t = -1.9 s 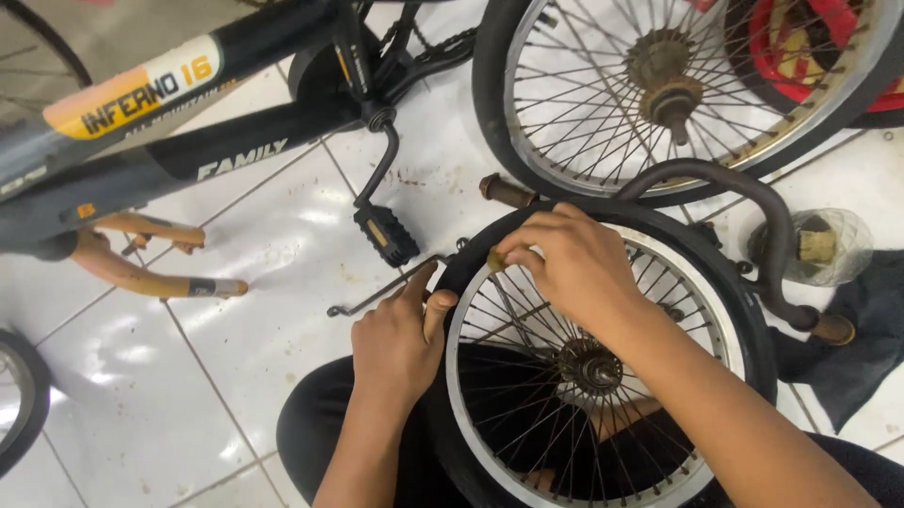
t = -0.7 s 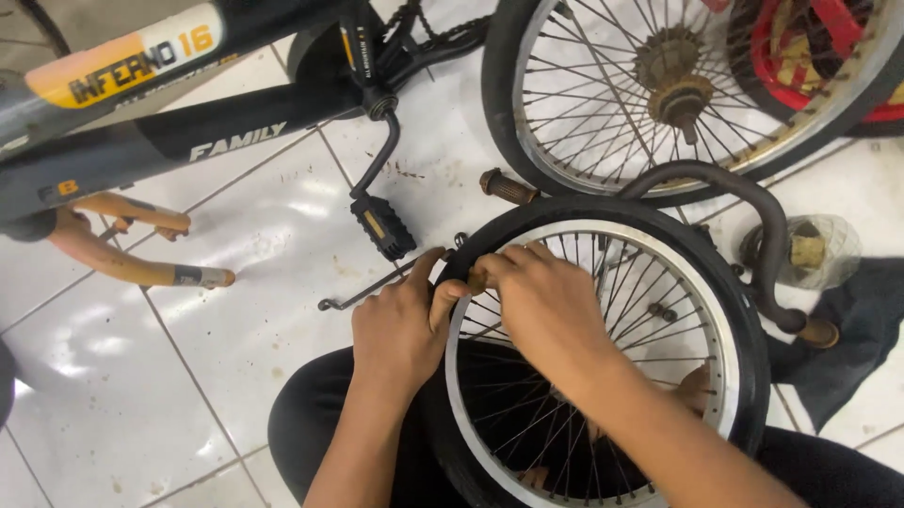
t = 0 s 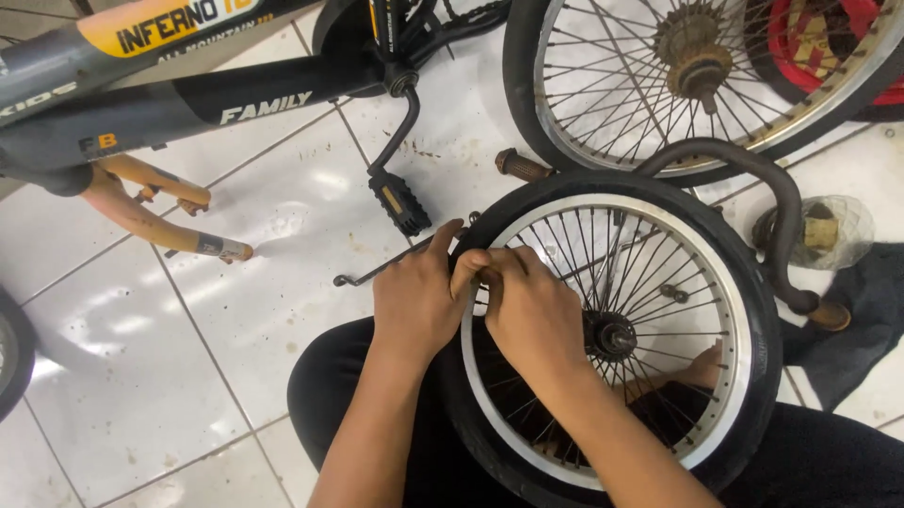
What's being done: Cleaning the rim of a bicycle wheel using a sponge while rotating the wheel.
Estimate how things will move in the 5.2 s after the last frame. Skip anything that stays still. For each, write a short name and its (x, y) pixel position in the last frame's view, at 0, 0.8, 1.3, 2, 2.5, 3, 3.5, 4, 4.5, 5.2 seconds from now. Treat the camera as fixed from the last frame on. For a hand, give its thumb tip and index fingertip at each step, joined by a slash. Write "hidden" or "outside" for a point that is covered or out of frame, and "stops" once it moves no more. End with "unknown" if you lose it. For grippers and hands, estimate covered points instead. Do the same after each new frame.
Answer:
small bicycle wheel with silver rim and black tire: (606, 337) (607, 345) (605, 340) (605, 335) (605, 332) (602, 330) (596, 328) (587, 325) (586, 328) (585, 333)
small yellow sponge piece: (480, 293) (464, 355) (480, 415) (521, 459) (539, 468) (543, 467) (567, 487) (636, 493) (678, 463) (704, 424)
left hand: (489, 247)/(455, 228) (490, 257)/(457, 227) (480, 261)/(452, 241) (476, 262)/(450, 230) (478, 266)/(450, 236) (479, 267)/(449, 237) (476, 266)/(445, 238) (484, 268)/(451, 238) (503, 271)/(456, 240) (520, 264)/(472, 244)
right hand: (494, 276)/(488, 268) (480, 360)/(469, 351) (494, 422)/(482, 408) (534, 464)/(520, 449) (558, 481)/(544, 464) (562, 481)/(548, 462) (590, 499)/(575, 483) outside/(635, 494) (695, 488)/(680, 468) (732, 453)/(712, 431)

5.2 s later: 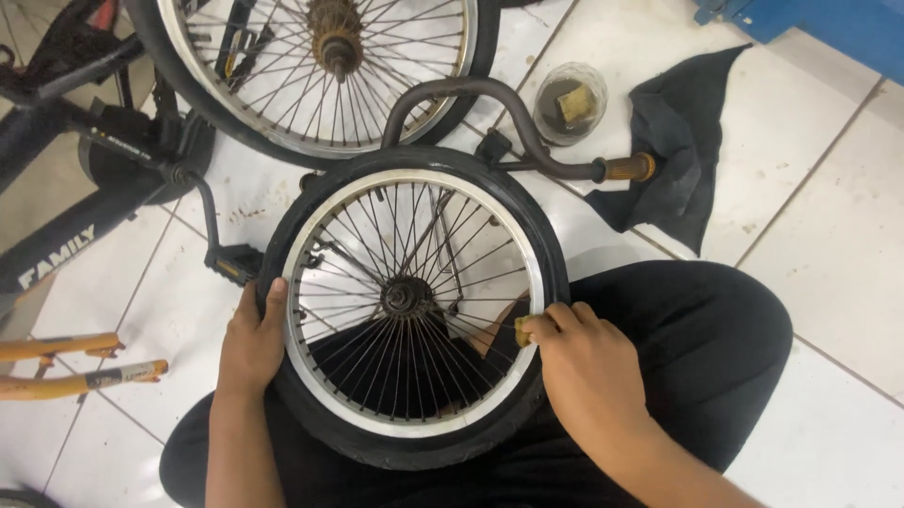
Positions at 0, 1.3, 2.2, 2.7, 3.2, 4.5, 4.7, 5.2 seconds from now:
small yellow sponge piece: (523, 330) (509, 237) (483, 198) (491, 210) (496, 216) (568, 111) stops
left hand: (280, 280)/(271, 279) (275, 263)/(285, 269) (276, 259)/(284, 271) (276, 258)/(292, 273) (275, 257)/(293, 281) (273, 265)/(303, 312) stops
right hand: (558, 344)/(529, 333) (522, 231)/(531, 238) (517, 202)/(495, 202) (528, 217)/(499, 214) (537, 221)/(510, 217) (580, 115)/(566, 98) (594, 128)/(564, 103) (589, 127)/(593, 140)

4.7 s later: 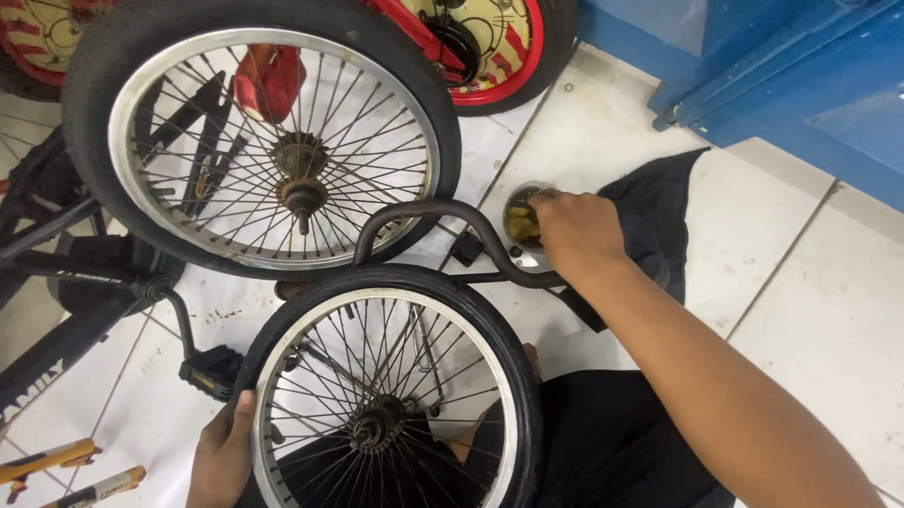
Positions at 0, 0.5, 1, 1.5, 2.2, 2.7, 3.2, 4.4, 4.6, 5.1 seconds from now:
small yellow sponge piece: (531, 216) (534, 216) (554, 228) (548, 223) (541, 227) (541, 224) (545, 220) (532, 224) stops
right hand: (563, 232)/(533, 204) (558, 233)/(563, 245) (560, 233)/(581, 240) (539, 238)/(548, 229) (541, 229)/(544, 236) (551, 226)/(539, 233) (542, 240)/(534, 207) (545, 235)/(545, 232) (517, 239)/(548, 237) (535, 226)/(538, 234)

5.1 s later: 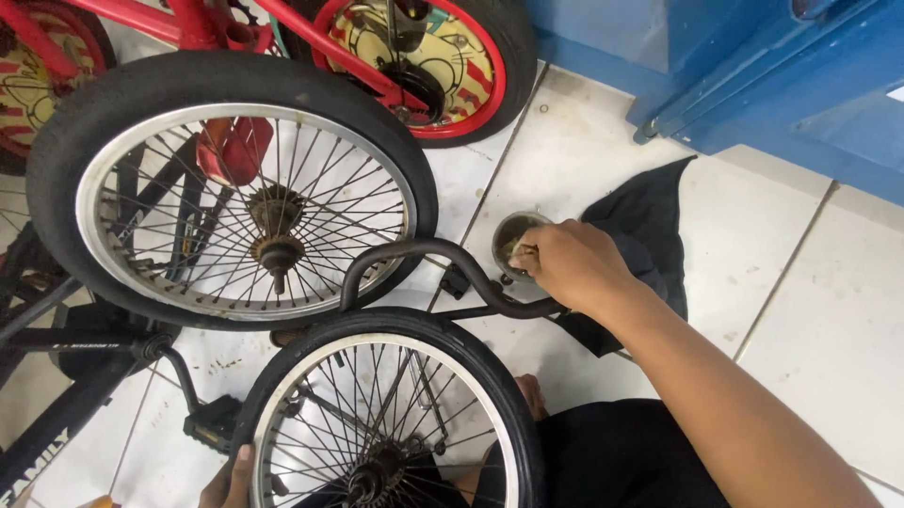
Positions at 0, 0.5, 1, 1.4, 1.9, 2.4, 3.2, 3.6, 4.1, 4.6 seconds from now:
small bicycle wheel with silver rim and black tire: (381, 467) (383, 460) (385, 464) (388, 470) (388, 477) (380, 476) (384, 468) (387, 468) (371, 484) (361, 490)
small yellow sponge piece: (521, 253) (523, 251) (512, 254) (392, 346) (383, 351) (296, 389) (300, 378) (264, 396) (242, 463) outside
left hand: (243, 437)/(282, 487) (249, 423)/(276, 453) (246, 441)/(278, 491) (243, 446)/(263, 461) (241, 459)/(238, 456) (237, 462)/(238, 451) (241, 457)/(247, 443) (239, 459)/(252, 442) (195, 471)/(255, 451) (167, 487)/(249, 456)
right hand: (519, 254)/(524, 261) (529, 255)/(519, 250) (500, 267)/(499, 250) (400, 348)/(384, 328) (387, 346)/(379, 332) (289, 397)/(290, 382) (294, 388)/(303, 377) (267, 409)/(270, 398) (250, 467)/(251, 458) outside

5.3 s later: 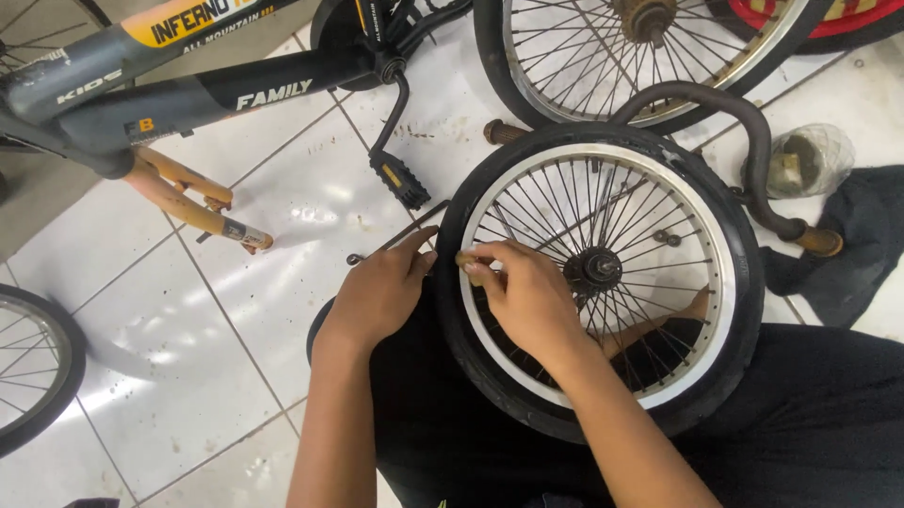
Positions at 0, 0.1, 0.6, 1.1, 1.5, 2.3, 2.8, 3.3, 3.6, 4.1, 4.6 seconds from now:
small bicycle wheel with silver rim and black tire: (595, 274) (596, 277) (597, 276) (595, 274) (596, 273) (596, 271) (593, 273) (582, 272) (579, 272) (572, 273) (571, 273)
small yellow sponge piece: (465, 258) (460, 272) (478, 323) (511, 373) (519, 376) (578, 398) (598, 400) (638, 392) (669, 381) (707, 356) (687, 377)
left hand: (430, 251)/(429, 236) (432, 244)/(433, 229) (439, 242)/(432, 235) (438, 243)/(436, 230) (445, 245)/(434, 234) (449, 244)/(438, 238) (452, 244)/(440, 237) (452, 243)/(445, 241) (453, 241)/(447, 244) (446, 238)/(439, 265) (448, 240)/(441, 256)
right hand: (468, 279)/(469, 271) (463, 278)/(465, 267) (481, 331)/(479, 316) (518, 380)/(512, 370) (532, 389)/(523, 372) (592, 415)/(578, 393) (610, 412)/(602, 394) (648, 410)/(641, 391) (677, 399)/(671, 378) (709, 369)/(709, 372) (707, 395)/(703, 388)

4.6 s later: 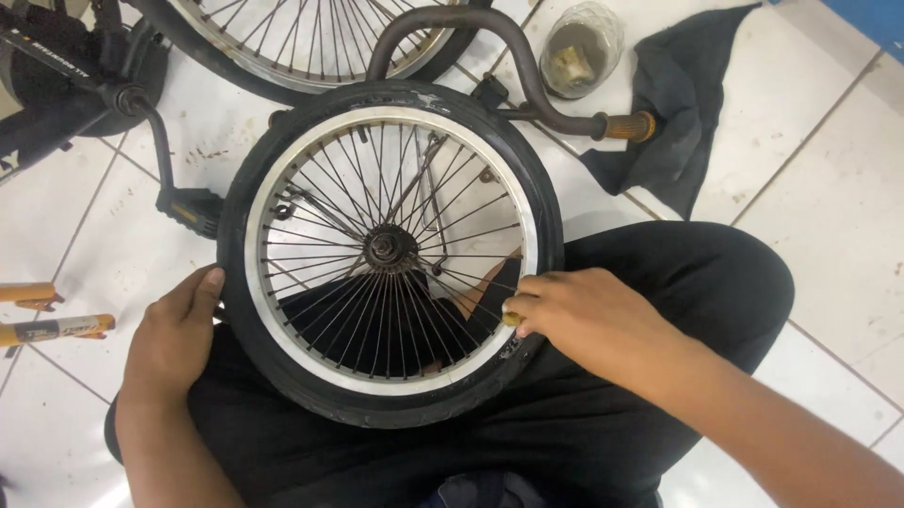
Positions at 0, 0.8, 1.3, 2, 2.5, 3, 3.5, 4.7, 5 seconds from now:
small bicycle wheel with silver rim and black tire: (390, 250) (390, 249) (389, 252) (391, 261) (390, 266) (386, 272) (388, 276) (399, 275) (399, 271)
small yellow sponge piece: (511, 319) (527, 291) (523, 292) (526, 246) (513, 192) (462, 128) (446, 115) (438, 142) (434, 115)
left hand: (213, 273)/(232, 287) (212, 270)/(233, 279) (213, 270)/(230, 266) (216, 267)/(229, 261) (215, 269)/(231, 271) (214, 273)/(228, 271) (216, 275)/(225, 271) (222, 275)/(227, 275) (220, 271)/(229, 268)
right hand: (535, 330)/(527, 326) (564, 283)/(533, 288) (568, 299)/(530, 294) (574, 250)/(546, 251) (561, 190)/(538, 198) (478, 134)/(483, 124) (468, 114)/(467, 111) (484, 141)/(452, 137) (442, 111)/(438, 109)

